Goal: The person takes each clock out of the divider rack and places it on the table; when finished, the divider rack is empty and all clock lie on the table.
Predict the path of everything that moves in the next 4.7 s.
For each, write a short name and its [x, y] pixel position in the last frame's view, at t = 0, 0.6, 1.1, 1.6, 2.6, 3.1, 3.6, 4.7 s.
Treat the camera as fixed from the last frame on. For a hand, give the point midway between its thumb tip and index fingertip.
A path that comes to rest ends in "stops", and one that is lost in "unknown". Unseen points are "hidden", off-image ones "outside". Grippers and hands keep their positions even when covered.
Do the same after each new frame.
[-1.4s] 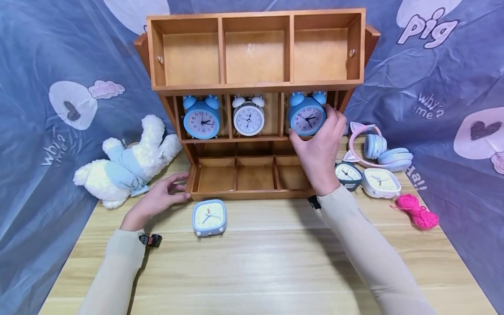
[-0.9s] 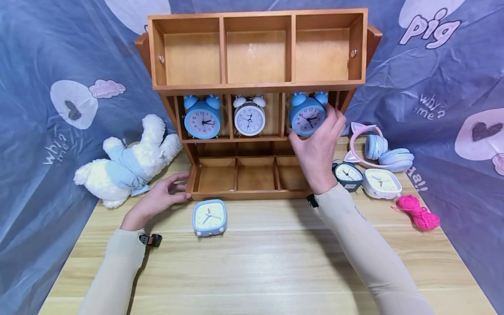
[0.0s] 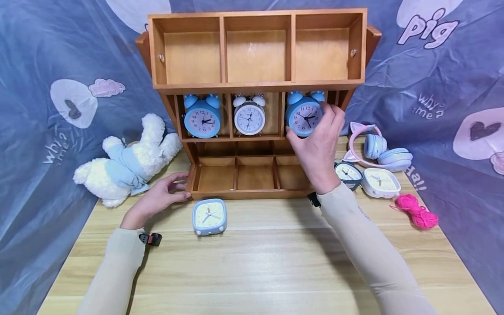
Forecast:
small blue twin-bell alarm clock: [305, 116] [309, 117] [309, 124] [305, 136] [282, 169] [268, 190] [258, 207] [254, 219]
right hand: [310, 113] [316, 113] [315, 121] [310, 134] [286, 168] [271, 190] [261, 208] [256, 220]

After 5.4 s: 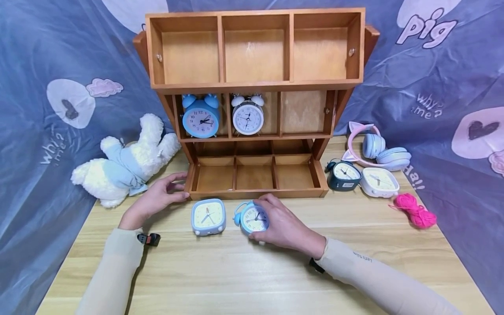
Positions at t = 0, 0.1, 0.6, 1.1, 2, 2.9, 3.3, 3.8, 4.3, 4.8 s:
right hand: [256, 220] [256, 220] [255, 218] [253, 204] [257, 143] [252, 118] stops

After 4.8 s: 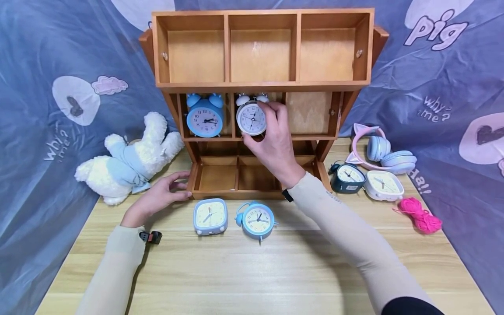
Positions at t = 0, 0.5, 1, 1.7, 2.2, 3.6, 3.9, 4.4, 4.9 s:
white twin-bell alarm clock: [252, 118] [254, 120] [258, 124] [271, 135] [282, 145] [303, 193] [304, 200] [301, 210] [297, 217]
right hand: [256, 116] [258, 117] [261, 124] [275, 135] [286, 146] [310, 195] [311, 202] [308, 212] [303, 219]

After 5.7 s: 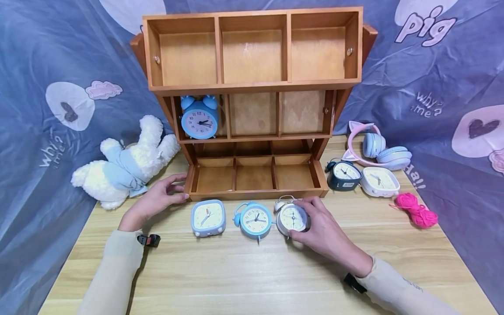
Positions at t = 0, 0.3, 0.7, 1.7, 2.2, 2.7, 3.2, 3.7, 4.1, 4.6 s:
right hand: [296, 220] [296, 219] [296, 218] [296, 217] [292, 206] [272, 185] [241, 160] [218, 138] [200, 122] [191, 115]

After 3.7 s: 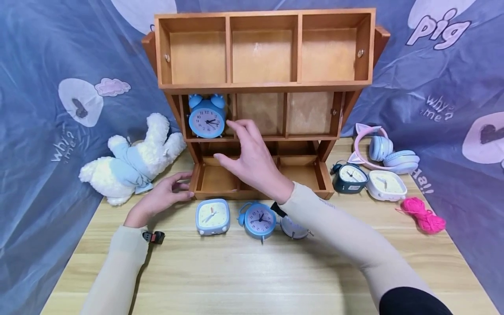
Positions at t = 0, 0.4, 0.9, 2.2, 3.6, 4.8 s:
blue twin-bell alarm clock with pinkish face: [207, 120] [207, 120] [203, 120] [202, 119] [200, 122] [208, 134]
right hand: [225, 138] [208, 121] [198, 114] [200, 115] [194, 115] [203, 129]

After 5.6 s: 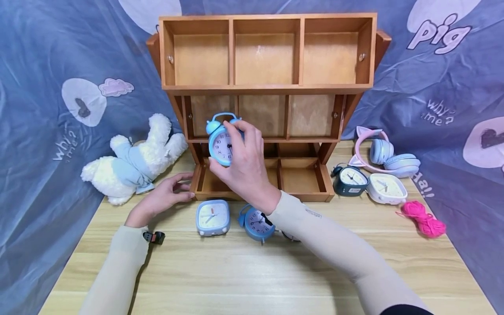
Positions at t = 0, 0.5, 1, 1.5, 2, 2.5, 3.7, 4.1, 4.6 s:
blue twin-bell alarm clock with pinkish face: [224, 145] [231, 156] [242, 170] [255, 179] [275, 185] [298, 194] [332, 213] [332, 218] [331, 221]
right hand: [220, 140] [228, 153] [239, 168] [253, 176] [274, 183] [297, 191] [334, 210] [332, 217] [333, 218]

